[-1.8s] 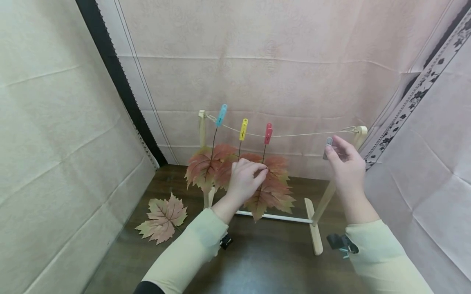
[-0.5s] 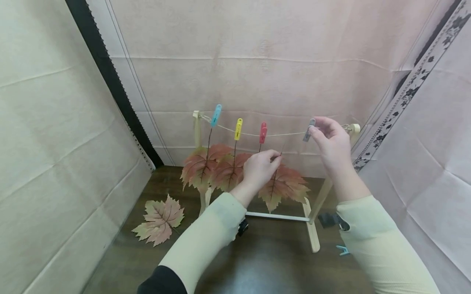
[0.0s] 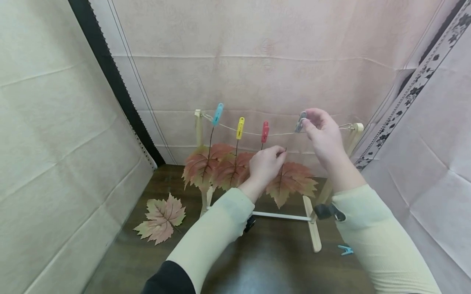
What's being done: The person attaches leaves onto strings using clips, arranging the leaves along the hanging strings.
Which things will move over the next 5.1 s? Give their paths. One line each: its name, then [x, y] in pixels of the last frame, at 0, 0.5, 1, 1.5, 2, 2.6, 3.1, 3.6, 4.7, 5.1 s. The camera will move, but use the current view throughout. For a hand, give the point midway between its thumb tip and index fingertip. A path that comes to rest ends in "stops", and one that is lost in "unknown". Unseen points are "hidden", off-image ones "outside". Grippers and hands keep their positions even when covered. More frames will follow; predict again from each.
gray clothespin: [300, 123] [294, 124] [290, 127] stops
left hand: [285, 152] [285, 146] [284, 144] [285, 147] [285, 155] [284, 177] [278, 187] [268, 195] [228, 206] [215, 209]
right hand: [303, 115] [295, 116] [290, 120] [291, 121] [301, 121] [307, 145] [304, 168] [307, 182] [328, 212] [331, 219]

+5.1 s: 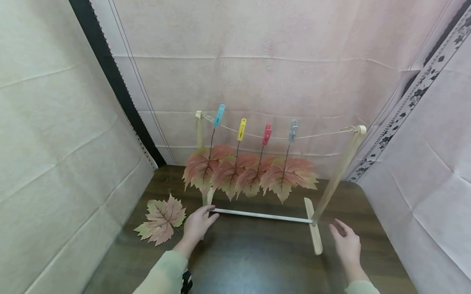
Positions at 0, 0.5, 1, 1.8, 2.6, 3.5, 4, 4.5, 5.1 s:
red-green maple leaf: [162, 220] [162, 220] [162, 220] [161, 221] [142, 249] [176, 256] [201, 246] [225, 244] [237, 233]
light blue clothespin: [345, 253] [345, 253] [345, 253] [343, 255] [344, 258] [343, 258] [347, 247] [347, 230] [344, 208]
left hand: [216, 211] [193, 218] [181, 232] [179, 240] [181, 241] [200, 227] [218, 218] [234, 214] [242, 206]
right hand: [333, 222] [338, 235] [337, 246] [340, 254] [342, 259] [338, 261] [342, 244] [342, 225] [341, 205]

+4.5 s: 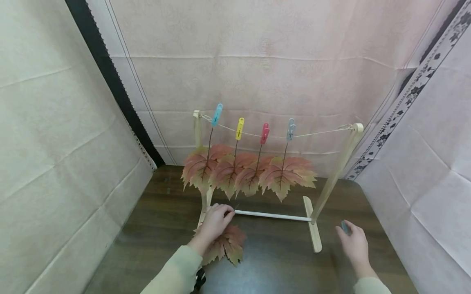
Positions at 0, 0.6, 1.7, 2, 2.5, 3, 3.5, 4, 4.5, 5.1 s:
red-green maple leaf: [224, 243] [237, 232] [261, 213] [268, 212] [277, 204] [284, 199] [291, 188] [302, 184] [311, 181] [316, 178]
light blue clothespin: [345, 228] [343, 206] [354, 188] [360, 183] [365, 167] [368, 157] [367, 146] [358, 132] [339, 121] [327, 124]
left hand: [233, 213] [241, 205] [261, 192] [267, 192] [277, 186] [286, 176] [295, 165] [305, 157] [310, 151] [315, 146]
right hand: [341, 223] [340, 203] [351, 185] [356, 178] [362, 164] [365, 154] [366, 142] [359, 130] [339, 116] [328, 116]

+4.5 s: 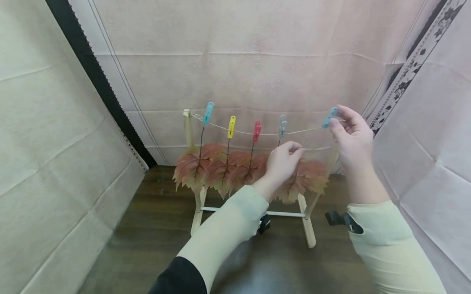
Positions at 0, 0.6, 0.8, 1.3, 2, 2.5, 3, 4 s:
light blue clothespin: [330, 118] [319, 121] [320, 120] [315, 120] [311, 125] stops
left hand: [302, 148] [307, 143] [306, 142] [307, 141] [308, 139] [305, 141] [299, 143] [270, 143]
right hand: [330, 113] [319, 113] [322, 110] [316, 110] [310, 114] [311, 115] [313, 116] [331, 130]

